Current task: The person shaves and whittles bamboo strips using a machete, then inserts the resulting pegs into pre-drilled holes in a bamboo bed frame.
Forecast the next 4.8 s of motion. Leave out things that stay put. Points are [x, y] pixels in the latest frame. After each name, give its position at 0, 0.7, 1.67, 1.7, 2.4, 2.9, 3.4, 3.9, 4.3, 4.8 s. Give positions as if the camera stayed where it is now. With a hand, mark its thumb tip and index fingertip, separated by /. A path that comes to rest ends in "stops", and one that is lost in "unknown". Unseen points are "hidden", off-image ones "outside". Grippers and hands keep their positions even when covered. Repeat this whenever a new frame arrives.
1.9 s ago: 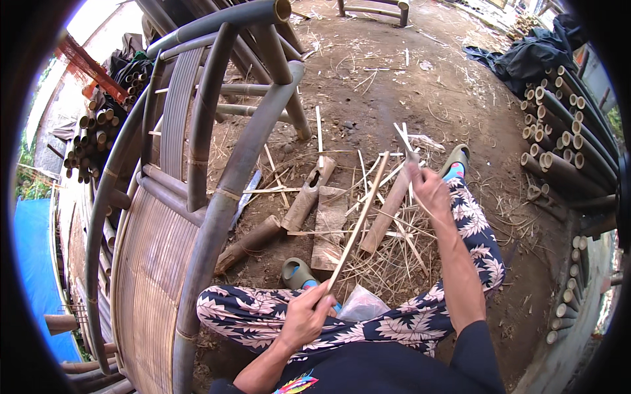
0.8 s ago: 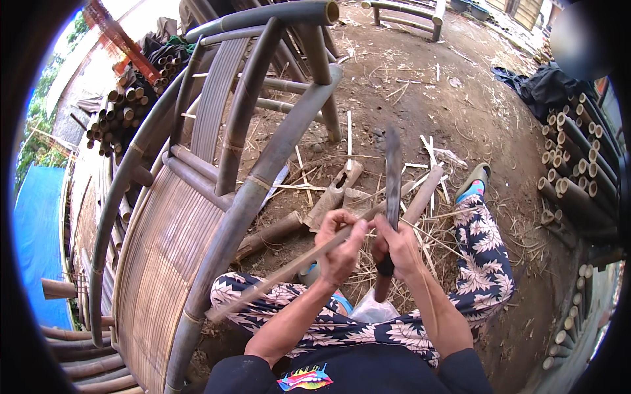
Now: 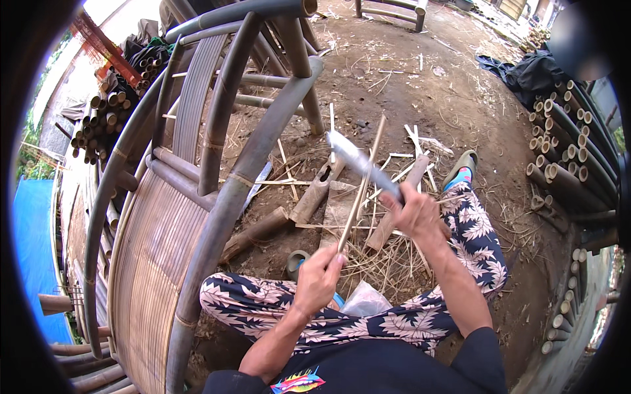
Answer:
machete with wooden handle: [380, 179] [391, 166] [409, 236] [410, 235] [386, 261] [388, 262] [388, 254] [384, 240] [368, 232] [332, 223]
thin bamboo strip: [355, 212] [361, 217] [338, 205] [339, 207] [366, 245] [368, 251] [367, 244] [366, 236] [364, 229] [327, 214]
left hand: [338, 260]/[341, 248] [347, 265]/[350, 244] [328, 190]/[329, 177] [334, 196]/[336, 183] [373, 257]/[369, 243] [374, 260]/[374, 244] [458, 207]/[443, 181] [437, 164]/[422, 141] [372, 211]/[358, 232] [316, 206]/[321, 238]
right hand: [384, 196]/[404, 201] [405, 179]/[416, 187] [405, 242]/[399, 237] [407, 244]/[400, 239] [393, 292]/[386, 283] [394, 295]/[386, 287] [389, 271]/[391, 266] [385, 267]/[387, 264] [375, 257]/[378, 256] [353, 247]/[354, 243]

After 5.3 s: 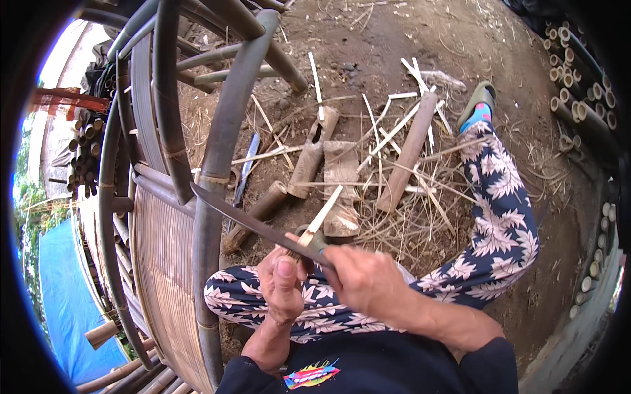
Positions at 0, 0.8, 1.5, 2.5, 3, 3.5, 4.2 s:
machete with wooden handle: [291, 243] [314, 204] [310, 202] [336, 196] [344, 192] [331, 245] [370, 168]
thin bamboo strip: [304, 239] [296, 210] [289, 198] [286, 186] [285, 207] [333, 233] [349, 219]
left hand: [283, 262]/[304, 278] [257, 235]/[280, 254] [233, 236]/[269, 253] [211, 226]/[250, 245] [223, 256]/[252, 273] [323, 293]/[339, 294] [334, 290]/[339, 283]
right hand: [331, 259]/[340, 256] [332, 223]/[342, 221] [330, 224]/[333, 219] [359, 206]/[365, 209] [360, 209]/[368, 211] [348, 251]/[371, 230] [382, 192]/[410, 193]

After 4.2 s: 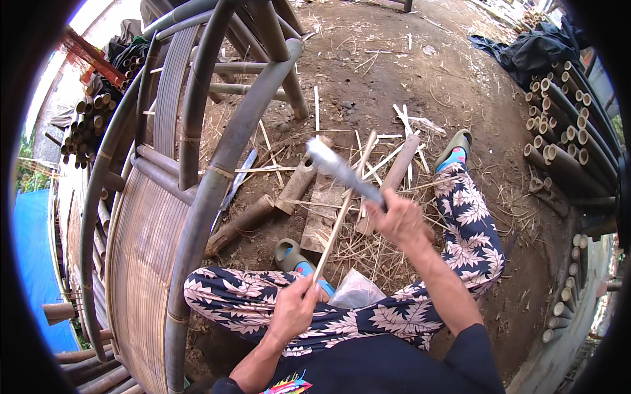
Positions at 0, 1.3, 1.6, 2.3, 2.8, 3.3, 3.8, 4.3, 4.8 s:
machete with wooden handle: [360, 184] [364, 200] [394, 202] [330, 217] [433, 176] [376, 122] outside outside outside
thin bamboo strip: [337, 225] [279, 289] [333, 254] [320, 241] [330, 281] [112, 120] [137, 93] [156, 63] [159, 61]
left hand: [317, 288]/[321, 283] [322, 248]/[313, 238] [316, 289]/[327, 282] [309, 280]/[316, 263] [301, 322]/[309, 305] [102, 115]/[119, 112] [135, 98]/[147, 109] [160, 74]/[149, 61] [161, 68]/[163, 50]
right hand: [368, 204]/[391, 210] [341, 215]/[339, 227] [370, 187]/[380, 200] [350, 232]/[372, 229] [415, 168]/[421, 179] [377, 115]/[375, 141] outside/[300, 16] outside outside

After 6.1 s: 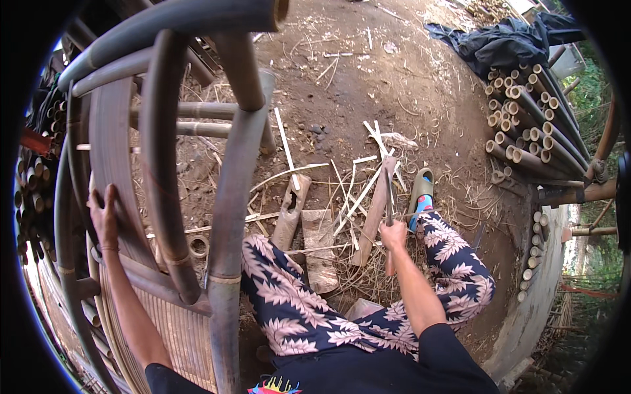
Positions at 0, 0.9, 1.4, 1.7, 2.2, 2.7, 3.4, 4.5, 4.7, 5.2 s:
machete with wooden handle: [389, 212] [395, 241] [405, 275] [392, 290] [343, 307] [354, 295] [366, 265] [408, 269] [418, 274] [402, 287]
wide split bamboo slat: [374, 215] [375, 229] [323, 292] [311, 278] [322, 304] hidden hidden [356, 250] [355, 270] [366, 281]
left hand: [109, 187]/[95, 185] [399, 194]/[379, 169] [315, 279]/[307, 260] [305, 278]/[296, 264] [324, 298]/[323, 296] [350, 299]/[347, 281] [400, 241]/[353, 246] [359, 221]/[350, 196] [351, 248]/[345, 229] [360, 277]/[362, 265]
right hand: [382, 223]/[388, 222] [381, 271]/[379, 262] [399, 286]/[396, 273] [396, 314]/[384, 298] [360, 327]/[356, 310] [362, 310]/[358, 299] [370, 277]/[369, 274] [407, 279]/[402, 287] [417, 287]/[411, 296] [405, 312]/[398, 294]

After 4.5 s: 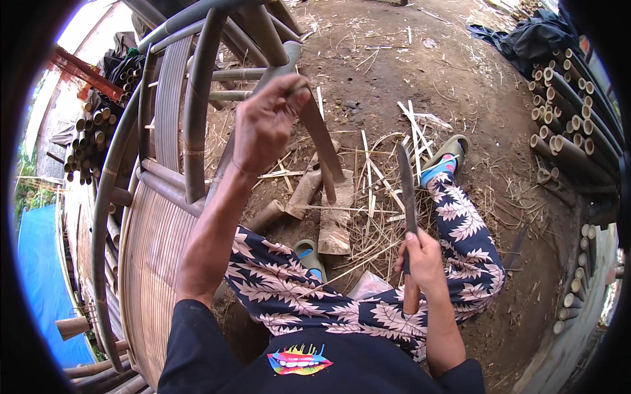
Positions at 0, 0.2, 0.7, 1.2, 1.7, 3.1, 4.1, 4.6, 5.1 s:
machete with wooden handle: [410, 222] [410, 212] [378, 206] [356, 210] [375, 196] [431, 186] [403, 138] [353, 198] [422, 127]
wide split bamboo slat: [318, 138] [325, 172] [329, 180] [339, 184] [345, 176] [349, 205] [353, 209] [359, 145] [376, 206]
left hand: [308, 93]/[306, 81] [315, 137]/[313, 122] [325, 174]/[321, 150] [336, 183]/[330, 162] [383, 77]/[365, 63] [352, 228]/[354, 226] [324, 281]/[327, 262] [338, 206]/[348, 188] [338, 278]/[348, 256]
right hand: [408, 234]/[402, 245] [408, 229]/[402, 242] [378, 241]/[376, 221] [362, 246]/[367, 219] [377, 222]/[375, 211] [430, 214]/[433, 206] [408, 154]/[425, 168] [363, 220]/[383, 217] [427, 148]/[432, 166]

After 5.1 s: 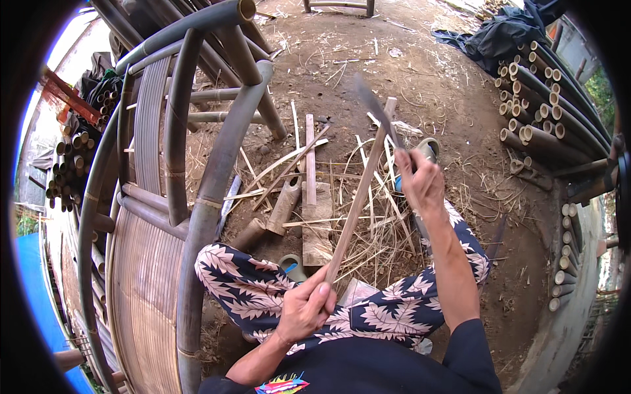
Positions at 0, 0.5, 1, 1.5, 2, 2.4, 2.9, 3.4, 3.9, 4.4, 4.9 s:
machete with wooden handle: [391, 133] [355, 188] [363, 165] [372, 149] [377, 176] [347, 189] [401, 173] [394, 202] [384, 248] [379, 249] [377, 246]
wide split bamboo slat: [355, 212] [261, 226] [320, 222] [332, 228] [318, 220] [322, 225] [368, 193] [345, 181] [354, 215] stops
left hand: [326, 284]/[333, 263] [318, 200]/[309, 192] [315, 245]/[323, 243] [320, 270]/[322, 250] [309, 245]/[314, 227] [315, 255]/[318, 233] [349, 234]/[356, 221] [355, 179]/[350, 140] [359, 221]/[355, 203] [360, 226]/[359, 209] [362, 223]/[361, 206]
right hand: [398, 152]/[404, 169] [342, 199]/[337, 212] [364, 185]/[379, 195] [379, 166]/[396, 178] [381, 197]/[388, 198] [359, 200]/[376, 204] [386, 168]/[367, 172] [389, 210]/[383, 202] [387, 274]/[379, 267] [385, 275]/[377, 267] [380, 277]/[378, 265]

